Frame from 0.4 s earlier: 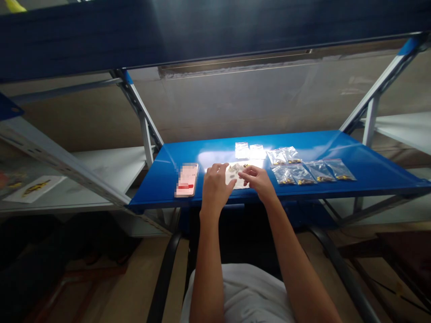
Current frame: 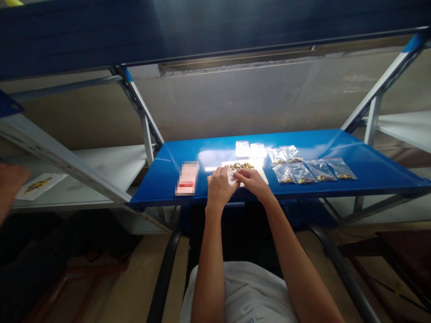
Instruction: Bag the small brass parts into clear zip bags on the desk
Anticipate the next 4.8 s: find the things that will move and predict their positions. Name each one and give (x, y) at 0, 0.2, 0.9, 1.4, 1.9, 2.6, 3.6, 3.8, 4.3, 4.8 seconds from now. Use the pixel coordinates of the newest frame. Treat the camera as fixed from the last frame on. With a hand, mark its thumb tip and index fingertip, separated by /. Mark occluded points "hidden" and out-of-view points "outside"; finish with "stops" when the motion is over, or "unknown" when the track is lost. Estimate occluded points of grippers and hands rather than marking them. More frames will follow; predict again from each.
right hand: (234, 173)/(234, 178) (235, 170)/(233, 172) (232, 174)/(230, 175) (231, 175)/(231, 172) (230, 172)/(233, 169) (240, 170)/(238, 170) (240, 165)/(238, 166) (240, 166)/(239, 167) (239, 166)/(239, 168) (237, 165)/(234, 168)

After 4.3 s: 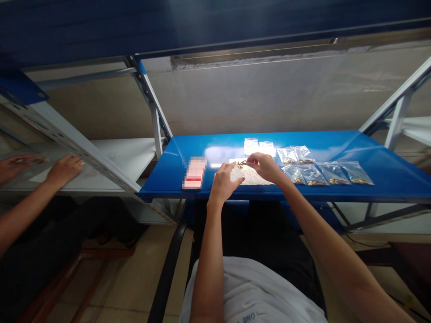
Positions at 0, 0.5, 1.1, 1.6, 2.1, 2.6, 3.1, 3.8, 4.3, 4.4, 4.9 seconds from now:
left hand: (243, 178)/(239, 162) (243, 177)/(239, 162) (240, 177)/(236, 163) (242, 177)/(239, 163) (240, 177)/(237, 164) (241, 177)/(237, 163) (240, 178)/(238, 163) (242, 177)/(239, 162) (246, 177)/(240, 160) (246, 176)/(240, 163) (237, 166)/(237, 168)
right hand: (247, 163)/(246, 165) (245, 162)/(241, 165) (243, 166)/(241, 167) (243, 167)/(239, 168) (243, 165)/(241, 167) (242, 166)/(240, 170) (241, 164)/(239, 166) (237, 168)/(237, 171) (243, 175)/(244, 181) (246, 177)/(246, 182) (248, 170)/(248, 168)

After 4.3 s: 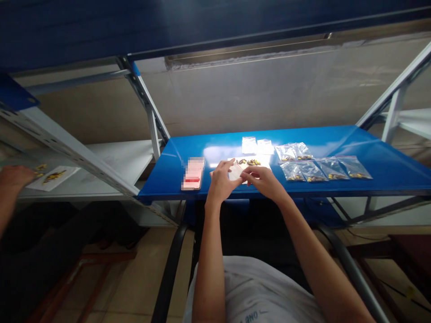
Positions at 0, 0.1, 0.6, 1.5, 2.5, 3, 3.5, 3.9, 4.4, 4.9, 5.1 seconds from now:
clear zip bag: (236, 173) (238, 178) (239, 175) (241, 177) (248, 179) (259, 173) (300, 151) (325, 142) (319, 149) stops
left hand: (245, 176)/(238, 159) (245, 175)/(239, 162) (235, 165)/(236, 167) (239, 168)/(239, 170) (245, 169)/(249, 175) (255, 174)/(253, 170) (297, 156)/(290, 148) (316, 150)/(322, 147) (301, 146)/(304, 146) (262, 151)/(262, 153) (261, 149)/(263, 151)
right hand: (242, 174)/(243, 180) (244, 176)/(245, 181) (247, 169)/(247, 167) (245, 170)/(246, 174) (250, 168)/(251, 172) (264, 164)/(263, 168) (303, 156)/(308, 156) (329, 148)/(329, 149) (323, 139)/(324, 136) (263, 151)/(262, 151) (266, 149)/(264, 151)

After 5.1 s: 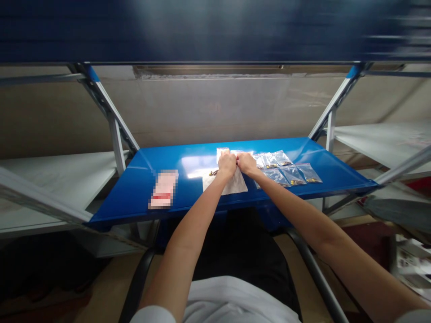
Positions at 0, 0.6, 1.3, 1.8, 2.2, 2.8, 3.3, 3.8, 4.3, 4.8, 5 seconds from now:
clear zip bag: (236, 158) (231, 174) (223, 187) (218, 184) stops
left hand: (234, 160)/(236, 162) (231, 171)/(230, 171) (212, 188)/(217, 187) (221, 186)/(214, 169) (218, 183)/(212, 169) (219, 185)/(215, 171) (217, 185)/(211, 172) (217, 186)/(211, 171) (222, 187)/(217, 171) stops
right hand: (238, 160)/(237, 162) (234, 169)/(234, 166) (230, 177)/(235, 177) (217, 182)/(223, 180) (215, 182)/(219, 181) (215, 183)/(219, 186) (235, 172)/(235, 169) (236, 173)/(236, 173) (216, 179)/(218, 185) (225, 173)/(225, 175) (227, 174)/(226, 176)

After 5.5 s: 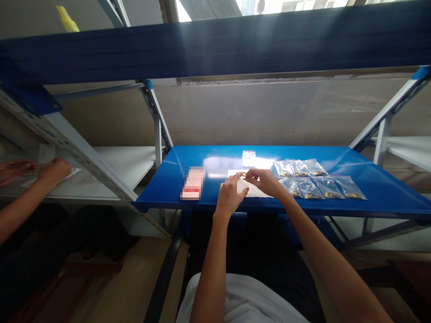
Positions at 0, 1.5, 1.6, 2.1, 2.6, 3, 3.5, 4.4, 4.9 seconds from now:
right hand: (248, 179)/(246, 181) (248, 176)/(246, 175) (247, 175)/(247, 174) (239, 179)/(242, 187) (254, 169)/(252, 172) (253, 173)/(249, 174) (250, 169)/(249, 171) (253, 177)/(253, 176) (252, 174)/(251, 177)

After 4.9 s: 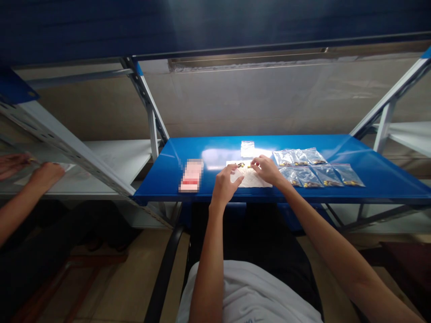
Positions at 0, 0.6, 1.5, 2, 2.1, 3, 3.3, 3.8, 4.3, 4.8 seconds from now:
clear zip bag: (236, 176) (236, 175) (235, 175) (233, 174) (232, 174) (232, 174) (233, 174) (236, 177) (243, 180) (251, 184)
left hand: (243, 177)/(240, 168) (243, 176)/(240, 165) (244, 175)/(240, 163) (241, 174)/(237, 163) (240, 174)/(236, 163) (239, 176)/(236, 164) (241, 175)/(238, 165) (242, 177)/(237, 163) (238, 170)/(236, 164) (245, 174)/(239, 173)
right hand: (252, 164)/(251, 167) (251, 162)/(250, 163) (239, 168)/(239, 171) (251, 159)/(251, 161) (251, 163)/(250, 165) (245, 162)/(244, 166) (237, 168)/(237, 176) (240, 173)/(243, 178) (248, 170)/(250, 168) (256, 175)/(257, 172)

